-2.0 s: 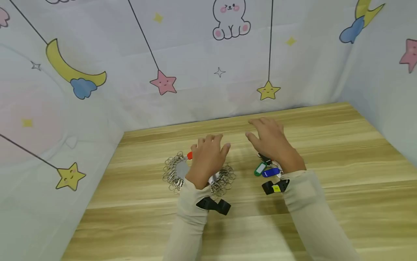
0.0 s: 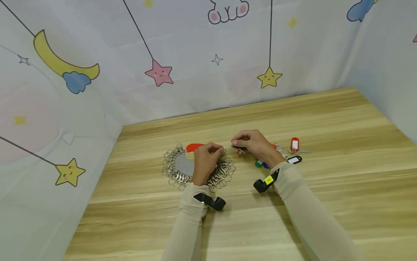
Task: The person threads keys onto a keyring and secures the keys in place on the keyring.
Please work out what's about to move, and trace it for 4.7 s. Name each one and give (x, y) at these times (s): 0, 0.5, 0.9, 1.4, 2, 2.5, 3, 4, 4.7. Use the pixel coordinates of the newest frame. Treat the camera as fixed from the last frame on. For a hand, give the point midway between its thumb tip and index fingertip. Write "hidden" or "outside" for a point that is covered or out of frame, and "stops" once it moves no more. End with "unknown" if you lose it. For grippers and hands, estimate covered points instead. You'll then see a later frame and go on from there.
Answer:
right hand: (228, 142) (227, 143) (228, 144) (228, 144) (226, 145) (224, 145) stops

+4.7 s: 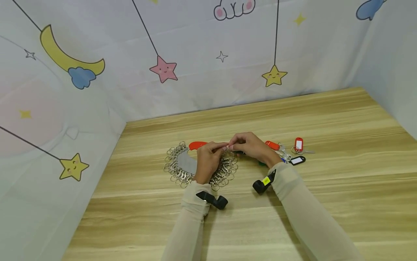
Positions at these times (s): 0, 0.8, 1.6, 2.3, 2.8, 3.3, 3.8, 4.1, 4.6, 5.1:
key with black tag: (238, 152) (238, 143) stops

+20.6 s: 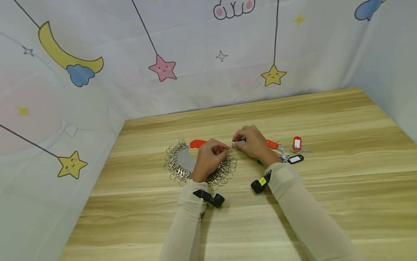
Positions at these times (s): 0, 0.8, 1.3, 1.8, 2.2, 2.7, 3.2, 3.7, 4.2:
key with green tag: (260, 162) (260, 162) (266, 157) (271, 151) (265, 138) (263, 140) (243, 154) stops
left hand: (224, 150) (225, 153) (229, 157) (228, 155) (226, 152) stops
right hand: (229, 143) (269, 141) (261, 148) (268, 141) (262, 129) (255, 135) (231, 150) stops

